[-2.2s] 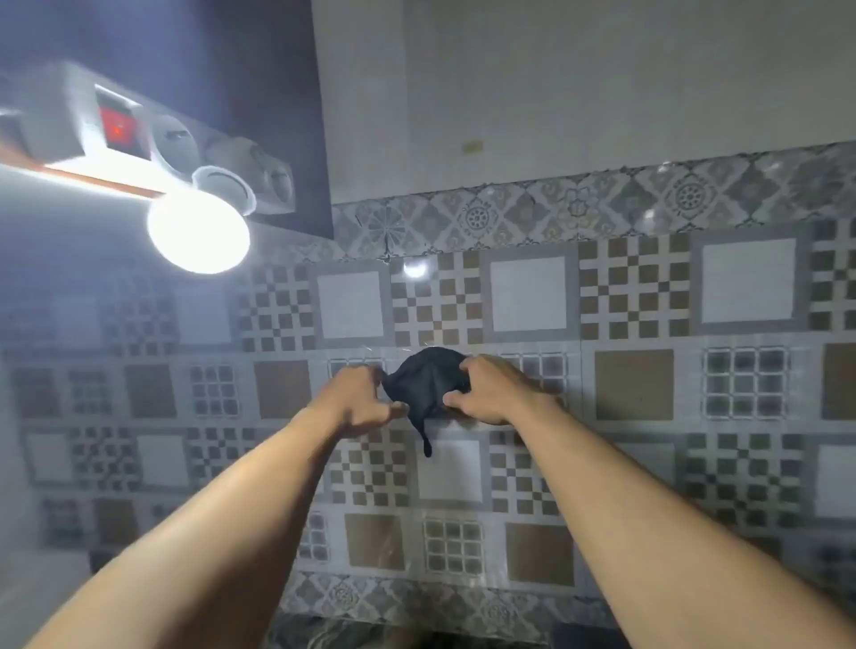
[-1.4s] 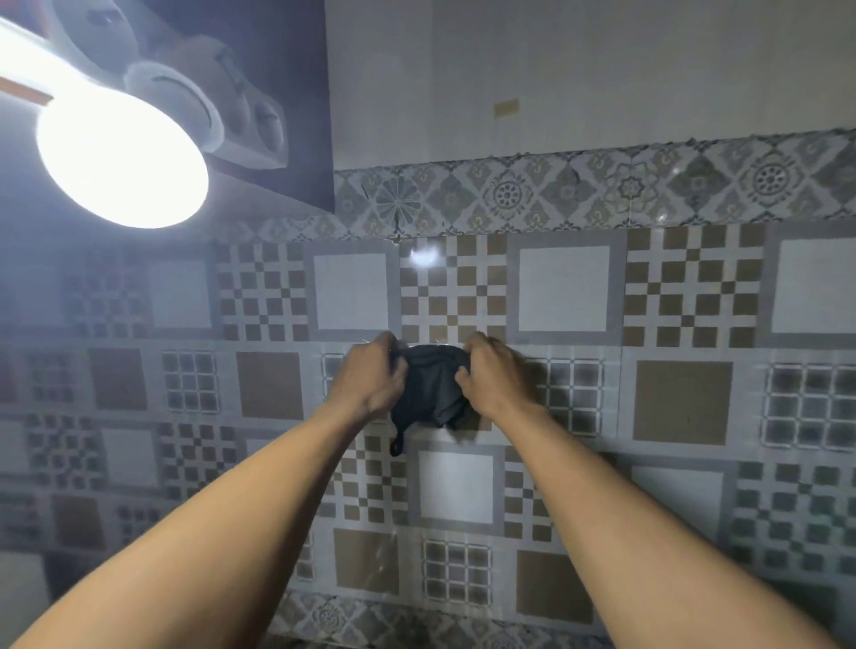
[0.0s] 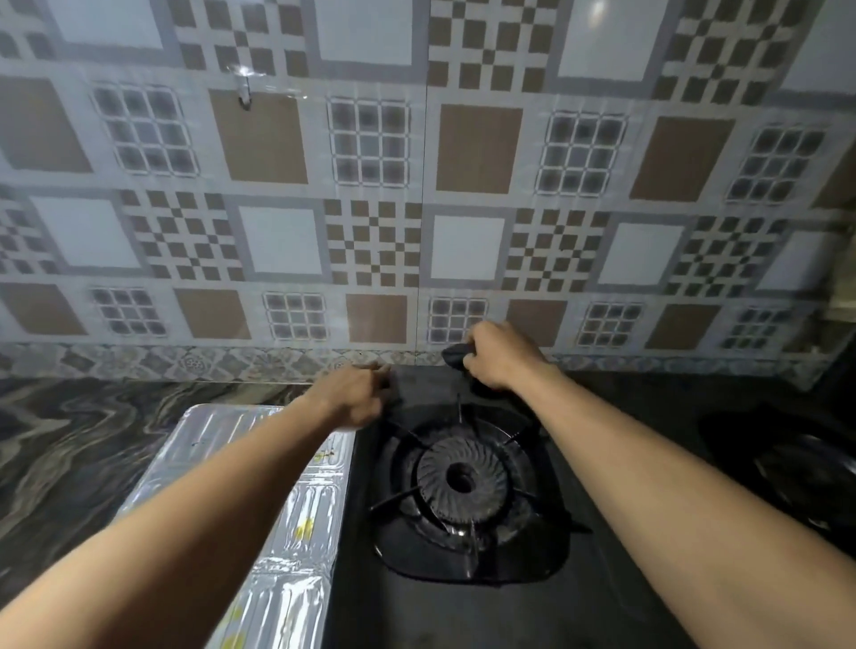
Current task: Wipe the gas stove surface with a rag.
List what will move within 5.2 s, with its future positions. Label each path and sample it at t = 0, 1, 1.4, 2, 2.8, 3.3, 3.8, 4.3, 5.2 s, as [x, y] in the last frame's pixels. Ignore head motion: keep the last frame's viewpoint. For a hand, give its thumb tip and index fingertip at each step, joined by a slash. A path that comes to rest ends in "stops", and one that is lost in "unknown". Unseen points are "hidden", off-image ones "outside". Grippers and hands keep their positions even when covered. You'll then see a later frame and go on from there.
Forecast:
black and red rag: [459, 356] [403, 357] [406, 382] [502, 383] [454, 373] [531, 380] [595, 386] [649, 424] [665, 458]
left hand: [392, 391]/[395, 373] [379, 398]/[375, 362] [380, 397]/[374, 361] [379, 399]/[375, 364] [407, 383]/[387, 363] [462, 391]/[450, 372] [458, 393]/[454, 377] [463, 387]/[445, 377] [459, 384]/[442, 389]
right hand: [464, 359]/[475, 365] [400, 377]/[390, 355] [428, 385]/[385, 375] [511, 380]/[489, 369] [466, 382]/[443, 357] [545, 391]/[534, 365] [602, 400]/[600, 373] [654, 439]/[658, 411] [674, 480]/[679, 447]

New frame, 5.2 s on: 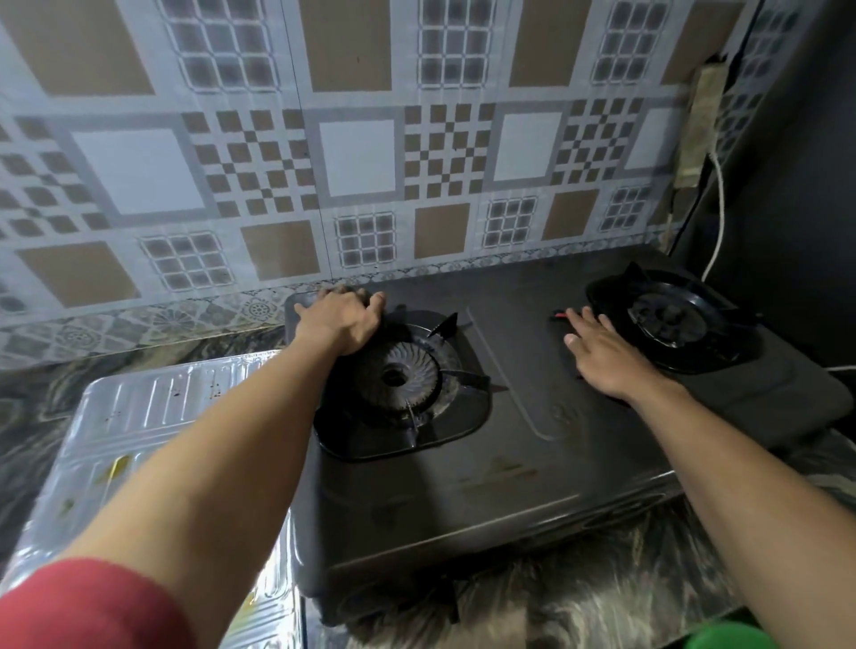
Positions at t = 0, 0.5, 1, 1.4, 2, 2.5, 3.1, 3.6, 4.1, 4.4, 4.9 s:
black and red rag: [562, 320] [495, 366] [552, 365] [514, 412] [508, 419] [592, 391] [578, 342] [545, 295] [538, 255] [565, 245] [608, 235]
left hand: [378, 293]/[364, 304] [379, 295]/[360, 304] [380, 295]/[362, 304] [380, 294]/[358, 304] [382, 295]/[358, 304] [382, 288]/[370, 298] [507, 284]/[488, 265] [516, 305]/[496, 277] stops
right hand: [569, 335]/[572, 309] [508, 384]/[503, 349] [561, 383]/[564, 350] [533, 433]/[523, 389] [522, 443]/[520, 397] [607, 411]/[600, 374] [588, 357]/[583, 328] [554, 307]/[552, 284] [535, 265]/[547, 248] [550, 251]/[577, 240] [573, 238]/[616, 231]

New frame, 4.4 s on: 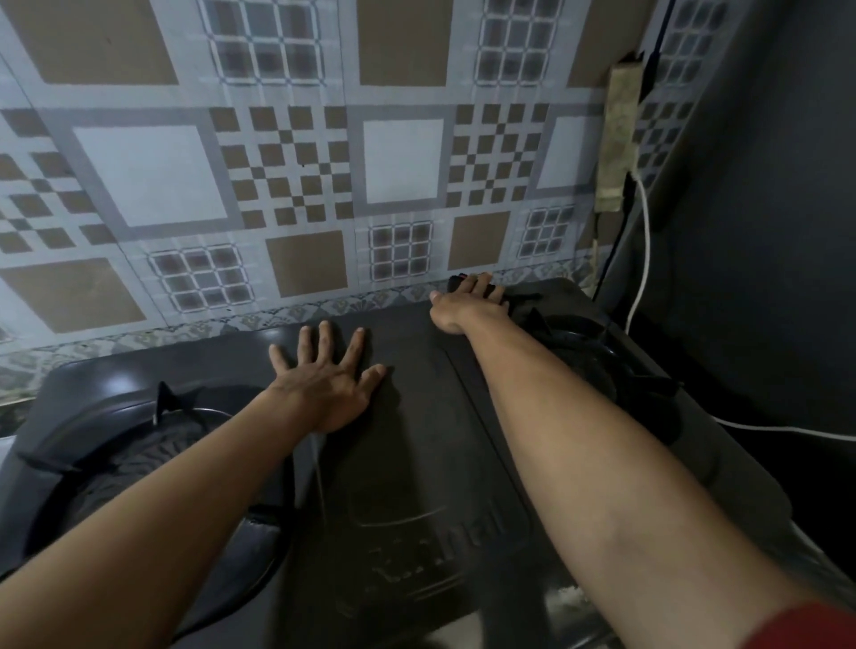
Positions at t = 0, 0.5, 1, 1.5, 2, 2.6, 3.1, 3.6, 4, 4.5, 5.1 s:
black and red rag: [457, 284] [516, 269] [553, 268] [457, 280] [531, 266] [430, 298] [357, 355] [347, 417] [391, 425] [438, 460] [307, 571]
left hand: [382, 367]/[362, 326] [382, 370]/[363, 325] [381, 370]/[365, 330] [383, 369]/[362, 324] [383, 368]/[361, 323] [341, 370]/[320, 331] [314, 384]/[311, 356] [313, 382]/[313, 358] [314, 393]/[314, 370] [315, 394]/[316, 377] [298, 449]/[271, 386]
right hand: [436, 293]/[476, 276] [472, 273]/[526, 263] [507, 291]/[545, 290] [427, 295]/[474, 275] [490, 272]/[544, 262] [422, 311]/[441, 283] [362, 376]/[365, 337] [357, 443]/[358, 392] [394, 454]/[405, 401] [443, 497]/[454, 438] [310, 616]/[328, 525]

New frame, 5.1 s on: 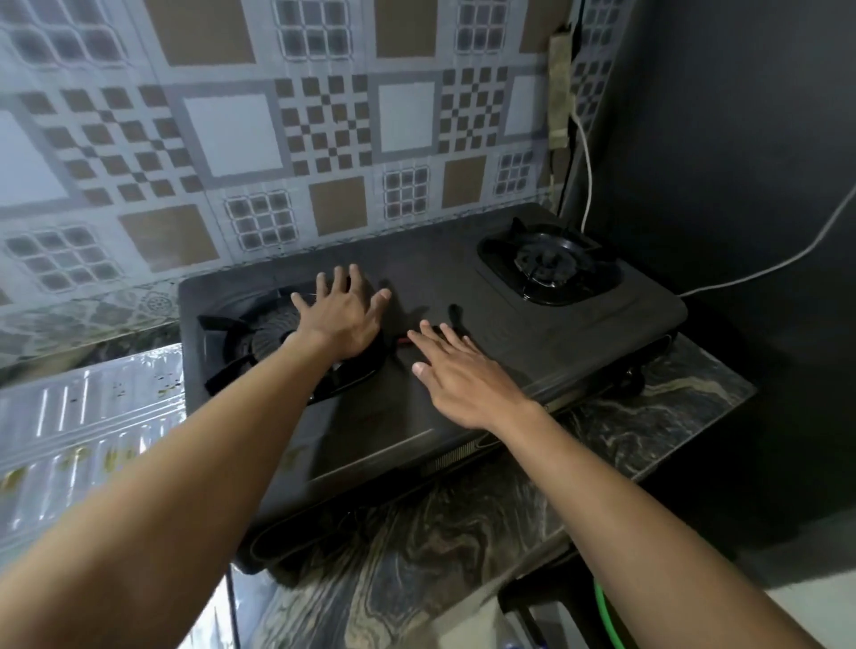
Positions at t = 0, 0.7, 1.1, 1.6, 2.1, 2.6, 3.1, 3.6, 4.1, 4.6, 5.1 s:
black and red rag: [408, 348] [475, 346] [492, 337] [616, 296] [526, 325] [507, 305] [529, 316] [630, 277] [555, 320] [473, 353] [395, 382]
left hand: [385, 290]/[352, 265] [423, 360]/[410, 316] [427, 371]/[410, 332] [432, 372]/[411, 332] [434, 374]/[413, 332] [431, 373]/[412, 334] [431, 372]/[412, 332] [432, 370]/[411, 332] [424, 362]/[413, 329] [294, 380]/[290, 336] [301, 377]/[309, 338]
right hand: [418, 363]/[413, 328] [488, 363]/[481, 329] [506, 358]/[499, 322] [625, 303]/[626, 286] [537, 352]/[540, 318] [524, 323]/[516, 296] [545, 327]/[536, 303] [636, 287]/[641, 272] [563, 331]/[565, 309] [479, 368]/[485, 338] [398, 401]/[409, 365]

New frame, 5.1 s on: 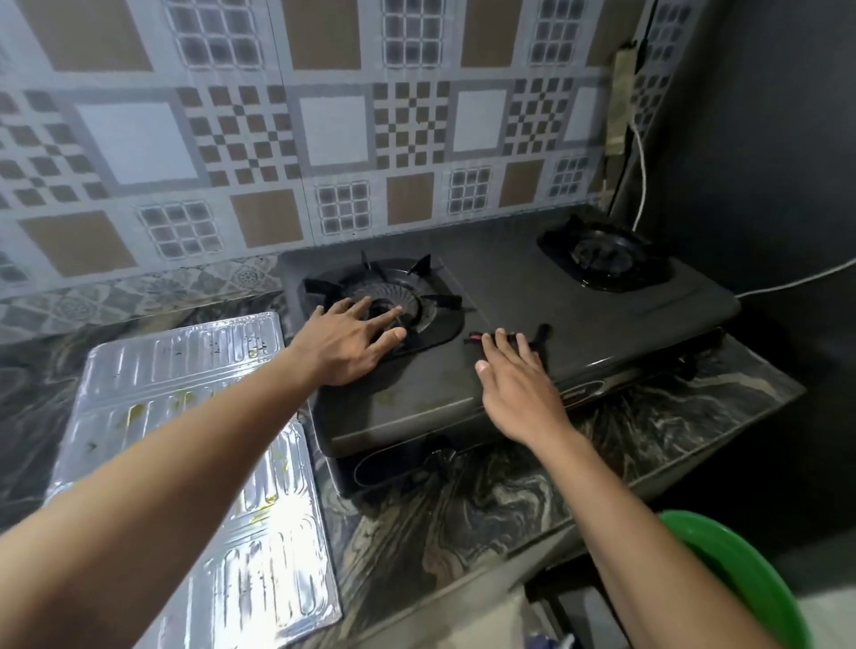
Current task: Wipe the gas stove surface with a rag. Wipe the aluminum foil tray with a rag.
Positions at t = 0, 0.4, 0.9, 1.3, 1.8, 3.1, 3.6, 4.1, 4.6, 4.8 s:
black and red rag: [477, 344] [402, 387] [457, 370] [315, 415] [456, 367] [414, 392] [415, 337] [292, 355] [100, 356] [102, 374]
left hand: [401, 332]/[400, 304] [403, 331]/[403, 297] [402, 330]/[406, 307] [402, 329]/[406, 307] [403, 329]/[406, 308] [364, 339]/[369, 306] [372, 323]/[375, 324] [255, 338]/[250, 327] [91, 370]/[97, 354] [77, 376]/[77, 355]
right hand: [483, 359]/[488, 332] [410, 408]/[413, 366] [461, 390]/[470, 356] [340, 449]/[331, 395] [467, 382]/[468, 353] [420, 391]/[397, 378] [427, 318]/[411, 296] [288, 317]/[280, 286] [102, 318]/[95, 303] [113, 345]/[109, 323]

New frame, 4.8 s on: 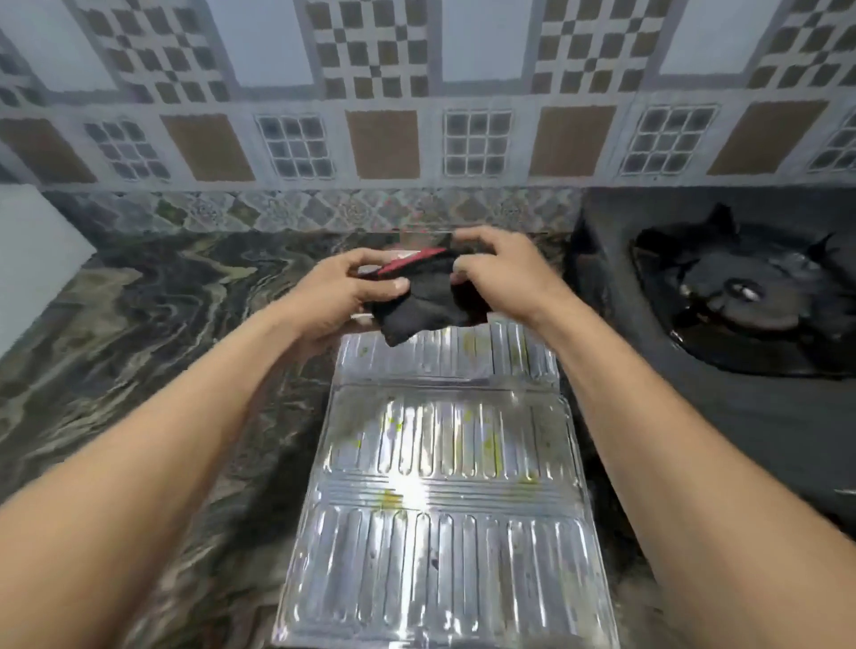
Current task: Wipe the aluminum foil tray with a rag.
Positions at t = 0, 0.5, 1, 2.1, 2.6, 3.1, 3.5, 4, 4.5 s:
black and red rag: [427, 292] [426, 275] [416, 280] [389, 289] [385, 276] [488, 264] [496, 275] [489, 272] [457, 275]
left hand: [406, 288]/[405, 264] [416, 263]/[412, 251] [372, 282]/[371, 253] [365, 313]/[369, 253] [360, 319]/[369, 254] [362, 319]/[369, 256] [364, 323]/[370, 257] [369, 329]/[366, 266] [368, 329]/[366, 267]
right hand: [452, 265]/[444, 237] [450, 256]/[451, 259] [418, 281]/[409, 265] [400, 294]/[383, 278] [391, 281]/[392, 259] [488, 264]/[507, 247] [491, 284]/[513, 262] [482, 278]/[503, 260] [456, 282]/[469, 260]

